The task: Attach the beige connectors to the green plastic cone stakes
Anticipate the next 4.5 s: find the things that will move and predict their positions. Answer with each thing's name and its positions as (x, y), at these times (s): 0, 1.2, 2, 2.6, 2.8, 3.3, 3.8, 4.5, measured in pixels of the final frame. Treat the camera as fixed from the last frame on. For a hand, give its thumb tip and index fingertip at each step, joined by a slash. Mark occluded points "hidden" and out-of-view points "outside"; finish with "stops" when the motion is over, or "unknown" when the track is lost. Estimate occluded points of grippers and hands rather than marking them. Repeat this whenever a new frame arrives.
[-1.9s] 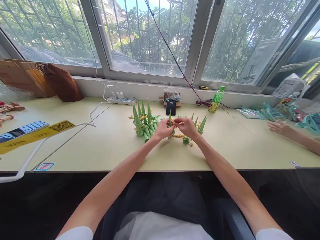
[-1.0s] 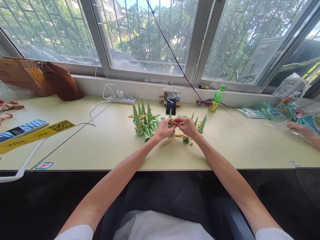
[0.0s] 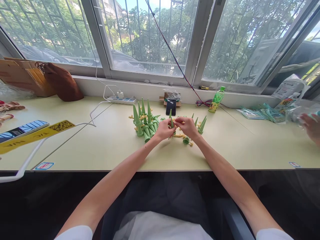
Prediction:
right hand: (175, 123)/(174, 123) (175, 122)/(173, 123) (176, 123)/(173, 125) (176, 124)/(173, 126) (176, 124)/(173, 126) (177, 125)/(174, 127) (177, 125)/(174, 128) (178, 125)/(176, 129)

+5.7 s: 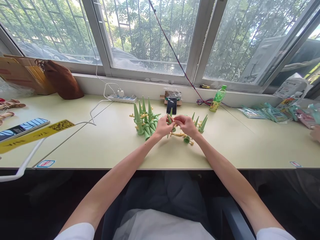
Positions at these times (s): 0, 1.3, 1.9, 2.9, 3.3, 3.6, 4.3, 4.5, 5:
left hand: (176, 123)/(172, 122) (170, 115)/(169, 119) (171, 114)/(170, 120) (172, 114)/(170, 119) (174, 115)/(171, 120) (176, 118)/(174, 122) (174, 116)/(171, 121) stops
right hand: (175, 121)/(173, 120) (175, 119)/(175, 120) (175, 119)/(174, 121) (174, 118)/(174, 122) (174, 118)/(176, 125) (174, 119)/(179, 126) (173, 120)/(174, 123) (172, 121)/(173, 124) (171, 121)/(177, 127)

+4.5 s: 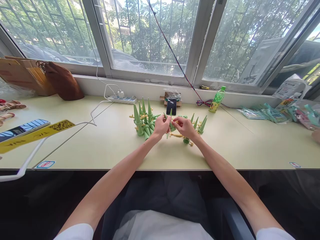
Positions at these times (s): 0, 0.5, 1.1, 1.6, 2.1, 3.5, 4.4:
right hand: (172, 122)/(173, 124) (171, 122)/(176, 128) (172, 120)/(175, 127) (172, 120)/(178, 129) (172, 120)/(177, 128) (173, 119)/(176, 127) (173, 119)/(179, 130)

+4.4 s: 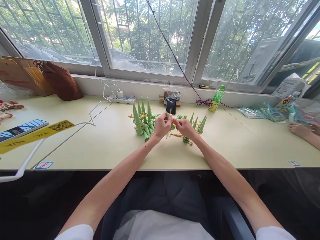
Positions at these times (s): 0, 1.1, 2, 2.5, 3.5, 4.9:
green plastic cone stake: (171, 124) (174, 120) (175, 121) (173, 122) (175, 123) (173, 117)
left hand: (173, 115)/(171, 120) (173, 115)/(171, 118) (180, 119)/(174, 117) (170, 111)/(172, 122) (174, 114)/(172, 116) (176, 120)/(173, 123)
right hand: (172, 119)/(178, 130) (178, 114)/(180, 125) stops

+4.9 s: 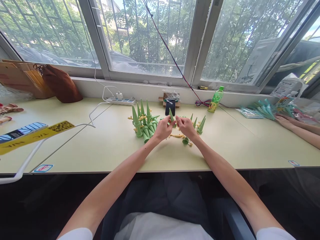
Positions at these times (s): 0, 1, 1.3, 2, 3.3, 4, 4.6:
green plastic cone stake: (172, 118) (174, 119) (175, 121) (175, 124) (175, 120) (176, 122) (176, 122)
left hand: (176, 121)/(172, 124) (174, 114)/(172, 122) (176, 117)/(174, 121) (176, 123)/(174, 122) (174, 116)/(172, 120) (177, 118)/(173, 118) (177, 117)/(172, 118)

